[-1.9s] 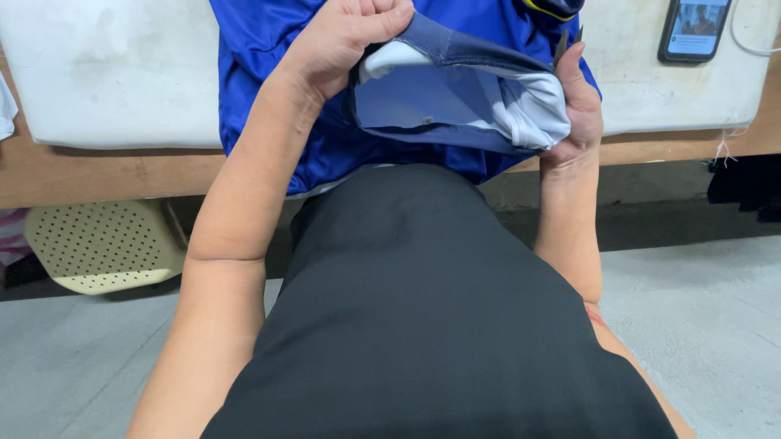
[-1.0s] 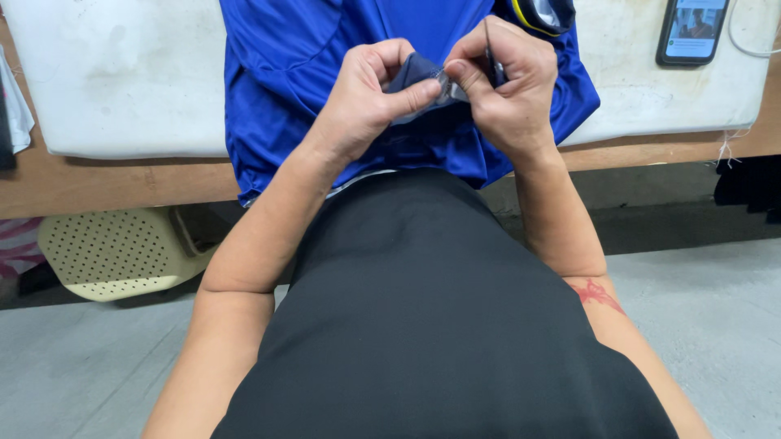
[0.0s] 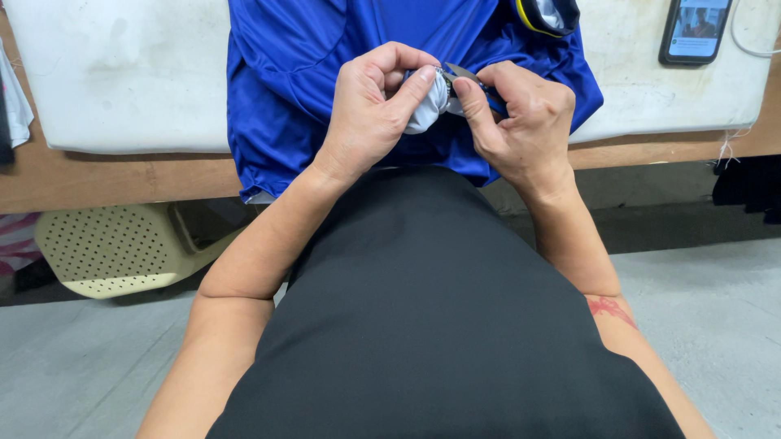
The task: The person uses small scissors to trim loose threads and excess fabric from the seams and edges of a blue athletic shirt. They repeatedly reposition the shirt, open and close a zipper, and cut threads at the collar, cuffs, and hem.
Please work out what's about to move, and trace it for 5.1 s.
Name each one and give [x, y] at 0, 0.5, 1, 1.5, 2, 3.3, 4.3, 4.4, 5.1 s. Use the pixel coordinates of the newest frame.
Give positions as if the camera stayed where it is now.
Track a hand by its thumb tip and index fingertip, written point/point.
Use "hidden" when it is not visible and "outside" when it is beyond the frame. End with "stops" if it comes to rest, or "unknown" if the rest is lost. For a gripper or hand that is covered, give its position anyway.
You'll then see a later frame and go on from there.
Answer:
small blue thread scissors: [473, 83] [494, 84] [470, 52] [481, 44] [444, 97] [460, 51] [477, 73] [478, 75] [533, 3]
left hand: [431, 70]/[437, 69] [436, 80]/[431, 54] [429, 94]/[423, 65] [438, 85]/[432, 90] [427, 73]/[420, 76] [416, 92]/[419, 82] [418, 94]/[425, 79] [413, 88]/[423, 76] [332, 84]/[342, 104]
right hand: [458, 77]/[474, 87] [459, 84]/[467, 62] [446, 54]/[463, 64] [450, 58]/[469, 49] [452, 92]/[457, 112] [435, 58]/[432, 79] [456, 70]/[450, 103] [489, 57]/[463, 92] [507, 3]/[506, 23]

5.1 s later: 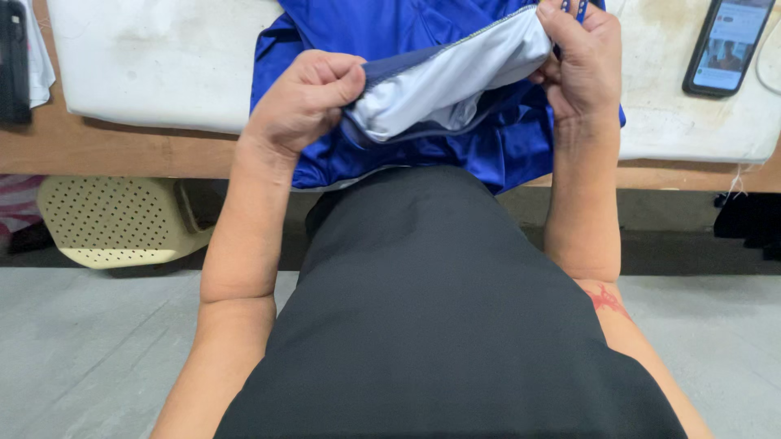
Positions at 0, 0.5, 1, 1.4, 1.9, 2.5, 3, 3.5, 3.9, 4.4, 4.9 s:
blue athletic shirt: [433, 85] [427, 73] [414, 81] [421, 81] [432, 79] [432, 85] [427, 83] [434, 76] [436, 74] [438, 79] [417, 78]
small blue thread scissors: [574, 10] [498, 105] [493, 29] [500, 20] [499, 53] [512, 37] [520, 28] [619, 54] [624, 102] [625, 99] [589, 122]
left hand: [367, 72]/[374, 94] [406, 82]/[411, 20] [326, 19]/outside [387, 80]/[393, 39] [414, 98]/[423, 40] [349, 68]/outside [330, 103]/[291, 56] [349, 134]/[326, 60] [313, 104]/[310, 88] [318, 98]/[325, 97] [169, 14]/outside
right hand: [547, 8]/[544, 27] [452, 85]/[465, 79] [460, 45]/[456, 59] [466, 31]/[465, 42] [454, 57]/[464, 60] outside/[748, 137] [489, 37]/[490, 38] [571, 81]/[579, 61] [570, 119]/[592, 115] [570, 113]/[596, 109] [554, 107]/[566, 110]

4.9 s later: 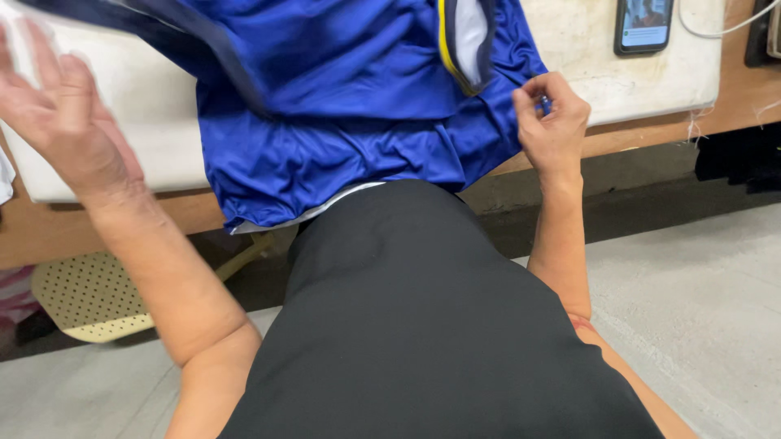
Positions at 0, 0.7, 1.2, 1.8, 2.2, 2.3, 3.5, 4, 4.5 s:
blue athletic shirt: [366, 91] [335, 46] [327, 50] [319, 51] [310, 54] [310, 54] [367, 59] [383, 48] [377, 60]
small blue thread scissors: [543, 105] [569, 28] [498, 70] [480, 51] [482, 71] [502, 35] [436, 98] [500, 97] [588, 27]
left hand: [106, 76]/[24, 28] [91, 11]/[76, 2] outside [416, 52]/[438, 9] [425, 85]/[431, 58] [424, 86]/[429, 69] [372, 95]/[364, 47] [237, 89]/[234, 52] [213, 31]/[191, 3]
right hand: [507, 96]/[519, 96] [550, 35]/[564, 36] [482, 48]/[479, 49] [461, 42]/[471, 56] [445, 48]/[451, 62] [462, 35]/[459, 52] [403, 104]/[416, 75] [512, 88]/[518, 74] [570, 24]/[571, 34]

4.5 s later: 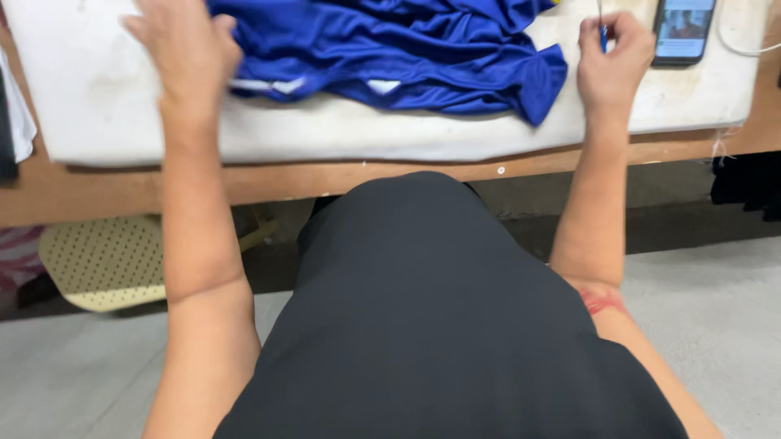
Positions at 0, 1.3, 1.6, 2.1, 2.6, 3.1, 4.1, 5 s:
blue athletic shirt: [390, 55] [347, 54] [360, 54] [347, 58] [404, 58] [434, 29] [340, 50] [373, 45]
small blue thread scissors: [603, 30] [572, 106] [515, 149] [551, 102] [662, 78] [326, 67] [379, 26] [569, 87]
left hand: [230, 18]/outside [497, 95]/[502, 76] [482, 93]/[476, 78] [454, 75]/[465, 74] [182, 14]/[175, 16] [291, 81]/[276, 85] [302, 126]/[304, 110] [198, 172]/[206, 143]
right hand: [586, 27]/[585, 37] [520, 126]/[541, 85] [470, 120]/[510, 114] [529, 105]/[519, 114] [633, 74]/[636, 71] [319, 79]/[318, 67] [349, 63]/[352, 56] [547, 74]/[579, 58]

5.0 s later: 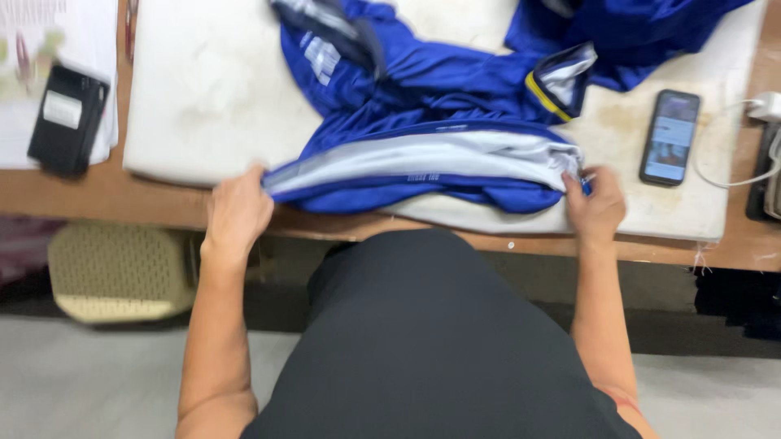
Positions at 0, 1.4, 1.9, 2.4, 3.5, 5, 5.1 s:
blue athletic shirt: [433, 116] hidden outside hidden hidden hidden hidden
small blue thread scissors: [586, 184] [616, 91] [723, 31] hidden [595, 38] [610, 75] [616, 60]
blue athletic shirt: [622, 27] [622, 27] outside outside [443, 90] [444, 70] [441, 62]
right hand: [568, 170]/[596, 163] [602, 88]/[599, 97] [697, 3]/[696, 7] [645, 21]/outside [577, 37]/[570, 29] [558, 64]/[584, 45] [564, 60]/[592, 35]

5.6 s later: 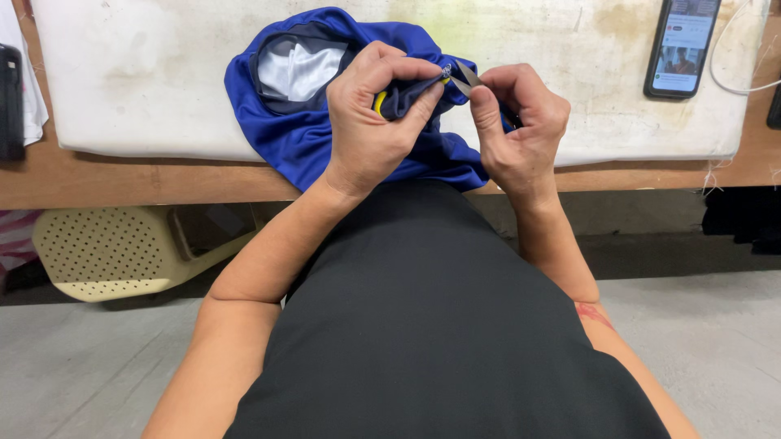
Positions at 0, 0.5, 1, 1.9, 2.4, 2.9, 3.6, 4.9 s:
small blue thread scissors: [478, 89] [487, 72] [471, 79] [506, 84] [533, 113] [532, 94] [511, 93] [483, 97]
left hand: [441, 85]/[433, 73] [441, 98]/[436, 77] [422, 109]/[428, 79] [391, 88]/[400, 69] [453, 102]/[454, 98] [438, 102]/[446, 119] [444, 102]/[450, 97] [448, 103]/[458, 98]
right hand: [476, 83]/[476, 88] [491, 78]/[472, 84] [441, 92]/[443, 80] [463, 113]/[477, 93] [490, 102]/[504, 75] [495, 86]/[498, 96] [507, 96]/[504, 94] [482, 101]/[484, 118]

